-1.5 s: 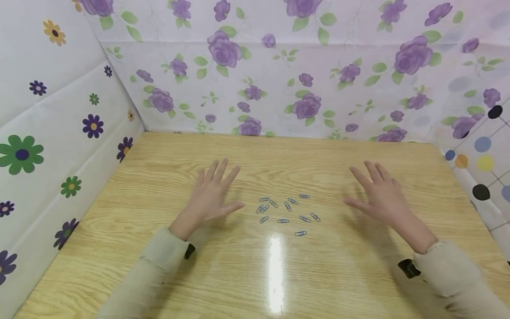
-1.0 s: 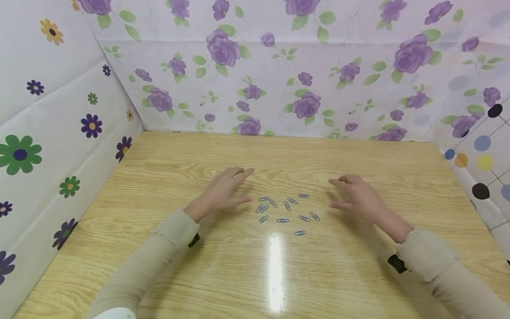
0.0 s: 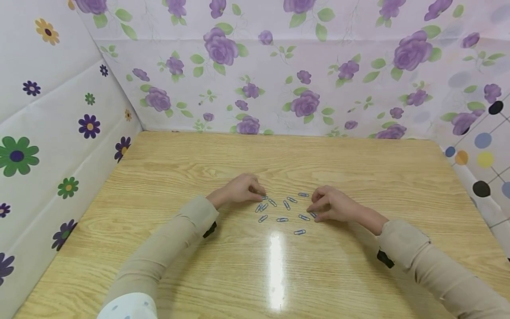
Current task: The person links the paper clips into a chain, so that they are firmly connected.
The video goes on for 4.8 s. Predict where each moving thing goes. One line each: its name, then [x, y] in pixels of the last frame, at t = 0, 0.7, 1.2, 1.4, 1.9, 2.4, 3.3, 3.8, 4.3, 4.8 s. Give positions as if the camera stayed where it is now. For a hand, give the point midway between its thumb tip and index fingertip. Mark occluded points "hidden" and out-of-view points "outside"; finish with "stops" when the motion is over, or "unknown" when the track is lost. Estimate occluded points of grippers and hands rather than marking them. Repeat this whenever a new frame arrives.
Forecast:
blue paper clip: [264, 198] [263, 196] [269, 190] [269, 189] [276, 189] [281, 191] stops
blue paper clip: [313, 214] [314, 217] [314, 213] [311, 209] [306, 202] [302, 196] [303, 194] [303, 196] [303, 195] [308, 193]
left hand: [262, 196] [257, 194] [263, 189] [265, 187] [272, 188] [277, 190] stops
right hand: [306, 215] [309, 216] [311, 210] [310, 206] [305, 200] [299, 193] [300, 190] [299, 199] [300, 193] [302, 191]

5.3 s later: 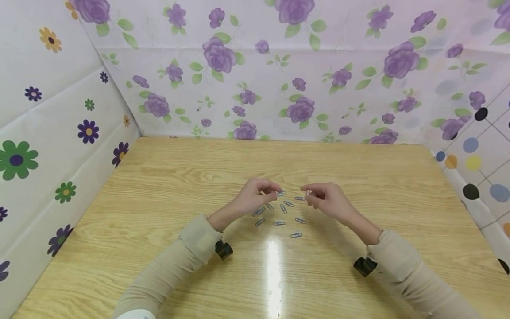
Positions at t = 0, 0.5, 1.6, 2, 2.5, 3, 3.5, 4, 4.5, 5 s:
blue paper clip: [307, 193] [299, 193] [285, 196] [283, 197] [287, 198] [286, 199] [287, 198] [282, 197] [281, 195] [280, 192]
right hand: [299, 193] [293, 197] [283, 201] [283, 201] [286, 201] [285, 200] [287, 200] [300, 194] [299, 195] [298, 198]

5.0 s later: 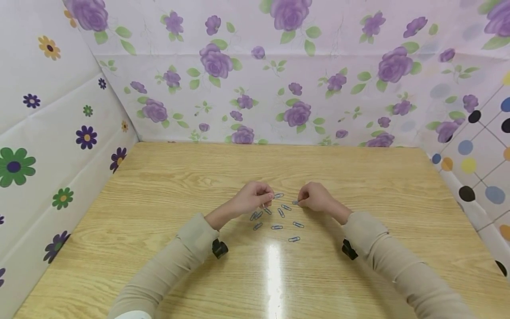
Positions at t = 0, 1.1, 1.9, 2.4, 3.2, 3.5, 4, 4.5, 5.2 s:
blue paper clip: [296, 203] [296, 203] [285, 198] [287, 198] [285, 200] [284, 200] [279, 200] [276, 200] [274, 202]
right hand: [295, 202] [292, 201] [283, 201] [287, 198] [285, 200] [285, 199] [293, 207] [292, 221] [292, 220]

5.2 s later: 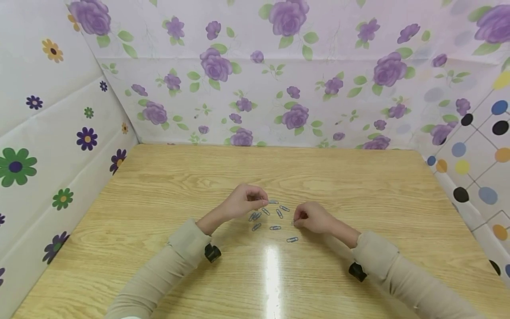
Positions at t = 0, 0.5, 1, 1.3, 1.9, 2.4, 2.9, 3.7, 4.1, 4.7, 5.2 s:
blue paper clip: [296, 223] [297, 211] [295, 205] [290, 203] [282, 203] [282, 205] [285, 205] [279, 202] [273, 200] [262, 194] [259, 189]
left hand: [264, 202] [265, 202] [267, 202] [269, 203] [269, 203] [270, 203] [265, 202] [271, 203] [265, 200] [254, 194] [251, 189]
right hand: [290, 220] [293, 209] [293, 202] [290, 200] [280, 201] [281, 202] [284, 204] [279, 202] [283, 200] [278, 203] [277, 206]

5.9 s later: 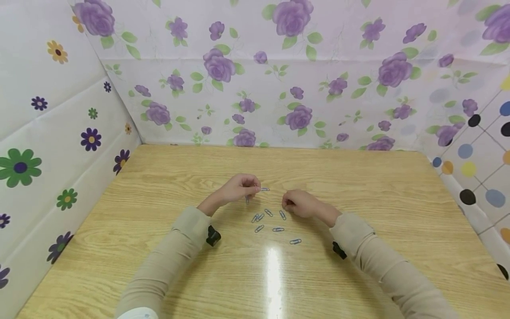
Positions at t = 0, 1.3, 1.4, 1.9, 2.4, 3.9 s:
blue paper clip: [285, 208] [282, 189] [280, 189] [272, 184] stops
right hand: [281, 206] [277, 184] [276, 184] stops

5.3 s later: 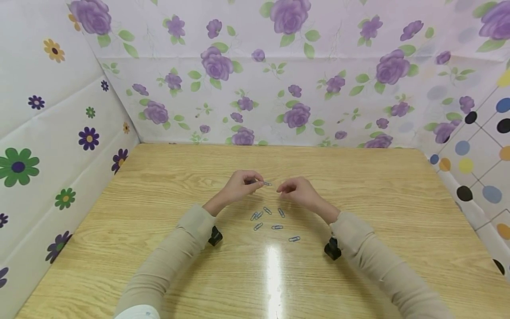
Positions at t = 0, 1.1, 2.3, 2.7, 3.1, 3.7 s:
blue paper clip: [281, 212] [281, 212] [287, 192] [284, 187] [273, 185] [271, 187]
right hand: [276, 193] [277, 211] [282, 192] [281, 187] [274, 183] [271, 186]

